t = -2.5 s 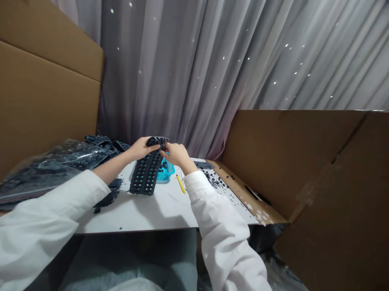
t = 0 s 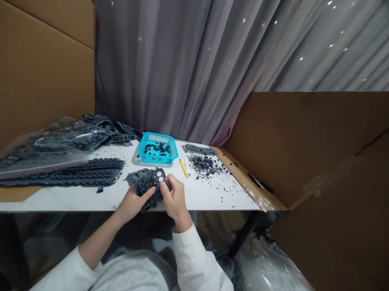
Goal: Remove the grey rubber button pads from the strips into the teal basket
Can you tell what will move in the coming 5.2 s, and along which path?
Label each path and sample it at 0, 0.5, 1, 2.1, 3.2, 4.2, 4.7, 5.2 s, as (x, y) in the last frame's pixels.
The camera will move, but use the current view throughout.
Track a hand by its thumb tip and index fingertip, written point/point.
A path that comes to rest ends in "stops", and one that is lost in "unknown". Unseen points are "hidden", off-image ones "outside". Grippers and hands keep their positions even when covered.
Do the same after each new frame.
dark grey rubber strip of button pads: (148, 188) (145, 198) (146, 198) (145, 193) (142, 192) (149, 191) (146, 191) (144, 190)
left hand: (156, 190)/(153, 182) (148, 185)/(145, 182) (155, 179)/(152, 179) (147, 172)/(147, 178) (145, 176)/(148, 178) (151, 179)/(152, 180) (142, 176)/(147, 175) (138, 175)/(142, 175)
right hand: (163, 181)/(166, 190) (149, 185)/(157, 192) (152, 181)/(154, 193) (164, 172)/(161, 181) (166, 172)/(164, 184) (162, 174)/(161, 184) (177, 157)/(172, 167) (160, 145)/(161, 142)

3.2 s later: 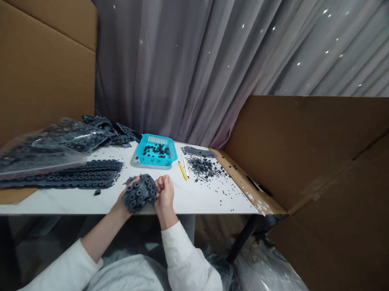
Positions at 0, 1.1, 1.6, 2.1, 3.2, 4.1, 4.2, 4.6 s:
dark grey rubber strip of button pads: (141, 194) (148, 193) (145, 193) (143, 193) (145, 184) stops
left hand: (144, 177)/(147, 179) (150, 181)/(151, 182) (141, 178)/(146, 177) (137, 177)/(141, 177) (156, 169)/(153, 165) (156, 170)/(154, 168) (156, 170)/(154, 168) (153, 162)/(153, 165)
right hand: (166, 174)/(163, 186) (161, 176)/(160, 187) (177, 159)/(171, 169) (159, 146)/(160, 144) (157, 171)/(159, 170) (154, 174)/(156, 178) (153, 174)/(155, 180) (154, 170)/(154, 179)

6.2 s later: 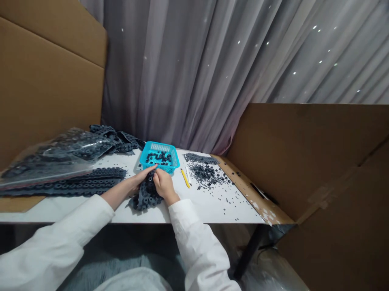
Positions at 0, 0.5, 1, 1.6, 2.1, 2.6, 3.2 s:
left hand: (159, 167)/(158, 180) (153, 169)/(150, 168) (154, 170)/(147, 178) (157, 172)/(152, 174) (158, 174)/(156, 176) (154, 169)/(146, 177) outside
right hand: (155, 174)/(153, 179) (152, 178)/(152, 180) (152, 177)/(153, 181) (150, 180)/(153, 186) (153, 180)/(157, 183) (162, 177)/(164, 183) (159, 189)/(169, 196)

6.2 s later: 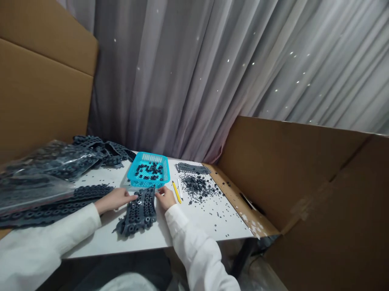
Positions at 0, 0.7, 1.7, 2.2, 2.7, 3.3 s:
dark grey rubber strip of button pads: (140, 210) (141, 210) (139, 210) (144, 200) stops
left hand: (139, 198)/(126, 202) (146, 193)/(144, 194) (149, 193)/(146, 192) (149, 169)/(153, 171) unknown
right hand: (155, 193)/(158, 191) (152, 189)/(155, 188) (147, 195)/(150, 202) (155, 172)/(150, 174) (158, 172)/(151, 180) (155, 178)/(155, 182)

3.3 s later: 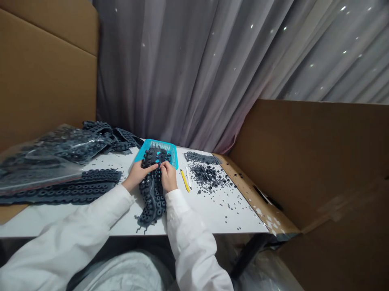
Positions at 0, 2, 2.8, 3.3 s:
left hand: (159, 165)/(154, 163) (149, 154)/(147, 160) (145, 154)/(148, 160) (148, 158)/(148, 158)

